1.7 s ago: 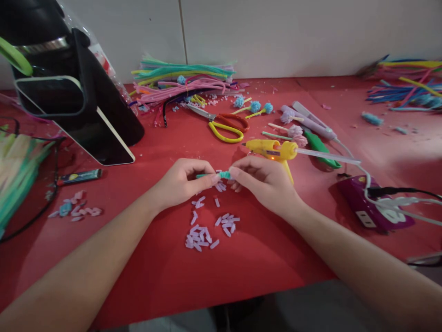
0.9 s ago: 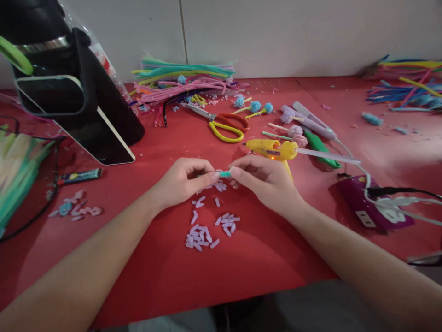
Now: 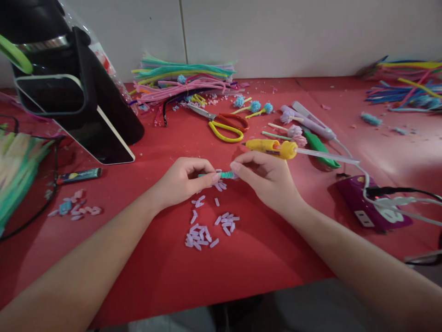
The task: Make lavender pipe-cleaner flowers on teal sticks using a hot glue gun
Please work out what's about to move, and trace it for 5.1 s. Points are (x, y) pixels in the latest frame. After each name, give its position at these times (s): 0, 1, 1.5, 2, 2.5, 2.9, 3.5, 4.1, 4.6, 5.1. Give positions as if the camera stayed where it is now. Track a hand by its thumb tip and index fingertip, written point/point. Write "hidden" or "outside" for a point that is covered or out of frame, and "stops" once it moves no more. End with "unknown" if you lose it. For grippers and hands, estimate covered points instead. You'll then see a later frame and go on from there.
teal stick with lavender flower head: (225, 175) (326, 163) (271, 159) (256, 154) (224, 161) (213, 160) (208, 161) (210, 166) stops
yellow hot glue gun: (275, 149) (275, 149) (275, 149) (275, 149) (275, 149) (275, 149) (275, 160) (266, 171) (264, 173) (265, 175)
left hand: (178, 171)/(170, 180) (207, 148)/(204, 157) (189, 152)/(185, 163) (188, 155)/(176, 156) (163, 164)/(158, 167) (156, 166)/(159, 162) (149, 160)/(156, 169) (156, 164)/(160, 177) stops
right hand: (187, 158)/(190, 163) (197, 168)/(193, 161) (217, 153)/(224, 178) (200, 179)/(209, 196) (203, 195)/(210, 206) (229, 183)/(259, 193) (208, 169)/(208, 169) (194, 174)/(204, 187) (193, 174)/(205, 186) (192, 173)/(202, 184)

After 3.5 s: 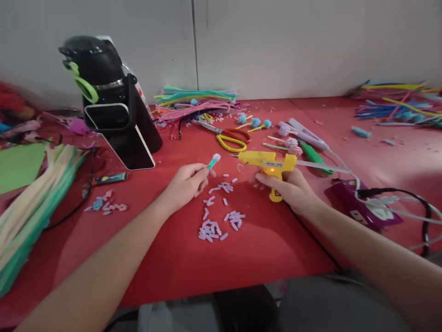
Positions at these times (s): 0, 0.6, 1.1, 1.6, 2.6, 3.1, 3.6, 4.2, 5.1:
teal stick with lavender flower head: (212, 164) (214, 168) (215, 169) (215, 169) (216, 168) (215, 163) (212, 160) (214, 161) (226, 171)
yellow hot glue gun: (272, 166) (264, 175) (262, 176) (261, 177) (263, 175) (278, 166) (274, 164) stops
left hand: (162, 164)/(168, 172) (169, 167)/(171, 178) (170, 168)/(172, 179) (169, 168)/(172, 179) (170, 167)/(172, 179) (169, 163)/(170, 171) (170, 161)/(170, 169) (174, 165)/(172, 172) (190, 174)/(183, 188)
right hand: (212, 171)/(212, 172) (200, 174)/(209, 186) (199, 175)/(210, 186) (198, 174)/(208, 184) (199, 172)/(202, 179) (213, 165)/(215, 166) (233, 191)/(268, 192) (187, 190)/(186, 196) (189, 180)/(191, 182)

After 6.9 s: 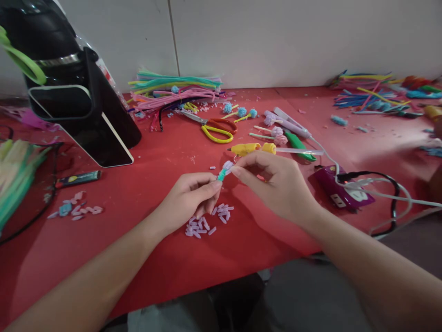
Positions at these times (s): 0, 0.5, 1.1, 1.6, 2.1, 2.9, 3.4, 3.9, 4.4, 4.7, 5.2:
teal stick with lavender flower head: (222, 175) (223, 173) (223, 176) (224, 179) (222, 178) (223, 179) (223, 182) (210, 166) (200, 162) stops
yellow hot glue gun: (258, 149) (258, 149) (258, 149) (258, 149) (258, 149) (258, 149) (258, 149) (258, 149) (256, 158) (244, 167) (241, 167)
left hand: (178, 178)/(167, 197) (178, 176)/(169, 195) (179, 178)/(168, 198) (179, 183)/(167, 202) (181, 180)/(184, 181) (180, 183)/(186, 177) (181, 184)/(186, 184) (168, 168)/(168, 170) (157, 163)/(157, 168) (154, 163)/(153, 168) (156, 164)/(154, 170)
right hand: (189, 163)/(191, 167) (189, 169)/(190, 172) (185, 169)/(185, 171) (185, 168)/(187, 173) (185, 170)/(184, 171) (184, 172)/(183, 174) (185, 173)/(184, 177) (211, 176)/(243, 187) (198, 163)/(200, 165) (187, 172)/(181, 165) (186, 171)/(184, 171)

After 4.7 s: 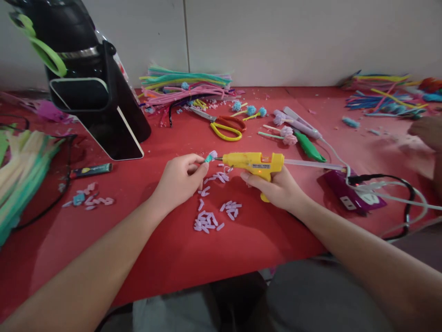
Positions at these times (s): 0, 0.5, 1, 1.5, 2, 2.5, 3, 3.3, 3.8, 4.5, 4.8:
teal stick with lavender flower head: (209, 159) (209, 159) (209, 160) (208, 160) (208, 159) (208, 159) (208, 158) (208, 159) (219, 165) (223, 170) (225, 170)
yellow hot glue gun: (259, 164) (255, 165) (255, 166) (255, 167) (261, 163) (268, 153) stops
short lavender pipe-cleaner piece: hidden hidden hidden hidden hidden hidden (224, 207) (223, 206) (226, 182) (228, 179) (230, 179)
left hand: (164, 158)/(163, 164) (165, 159)/(163, 166) (167, 159)/(163, 166) (167, 159)/(164, 166) (167, 157)/(165, 165) (167, 157)/(164, 163) (168, 157)/(163, 164) (168, 158)/(163, 164) (182, 164)/(174, 172) (188, 168)/(177, 182) (190, 169)/(180, 182)
right hand: (198, 168)/(191, 162) (196, 167)/(193, 167) (195, 168)/(190, 163) (196, 167)/(192, 163) (203, 163)/(198, 157) (223, 167)/(252, 166) (183, 205)/(181, 199) (180, 199)/(182, 204) (188, 179)/(183, 179) (186, 175)/(185, 183) (186, 176)/(189, 183)

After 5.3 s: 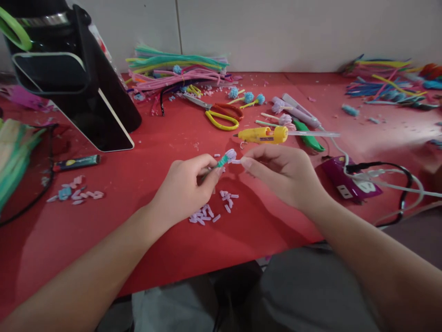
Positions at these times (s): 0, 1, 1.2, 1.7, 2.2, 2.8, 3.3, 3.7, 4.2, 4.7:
teal stick with lavender flower head: (222, 161) (224, 166) (223, 166) (223, 167) (224, 168) (223, 167) (226, 170) stops
left hand: (180, 164)/(173, 174) (177, 168)/(174, 176) (176, 168)/(174, 176) (175, 169)/(173, 179) (179, 169)/(175, 181) (178, 167)/(177, 176) (177, 170)/(178, 178) (178, 171)/(177, 180) (180, 172)/(173, 186) (183, 174)/(175, 187)
right hand: (198, 154)/(199, 163) (199, 157)/(200, 161) (201, 162)/(192, 166) (198, 164)/(188, 162) (198, 164)/(188, 166) (201, 155)/(199, 150) (193, 163)/(192, 160) (192, 165)/(193, 162) (191, 170)/(193, 164) (192, 170)/(193, 164)

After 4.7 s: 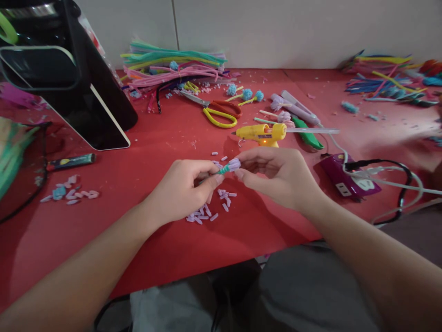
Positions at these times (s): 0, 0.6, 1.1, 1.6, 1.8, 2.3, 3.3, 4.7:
teal stick with lavender flower head: (224, 170) (225, 167) (218, 162) (202, 152) (198, 150) (201, 152) (200, 152) (196, 144)
yellow hot glue gun: (266, 134) (266, 134) (266, 134) (266, 134) (270, 139) (255, 148) (252, 149) (269, 136)
left hand: (179, 172)/(171, 186) (182, 168)/(177, 183) (174, 161)/(168, 174) (156, 150)/(155, 156) (151, 149)/(149, 158) (154, 152)/(151, 159) (154, 151)/(153, 157) (149, 143)/(148, 152)
right hand: (189, 168)/(190, 162) (191, 168)/(189, 162) (198, 163)/(204, 169) (207, 143)/(217, 144) (206, 144)/(211, 150) (195, 154)/(203, 161) (194, 156)/(194, 157) (226, 158)/(257, 160)

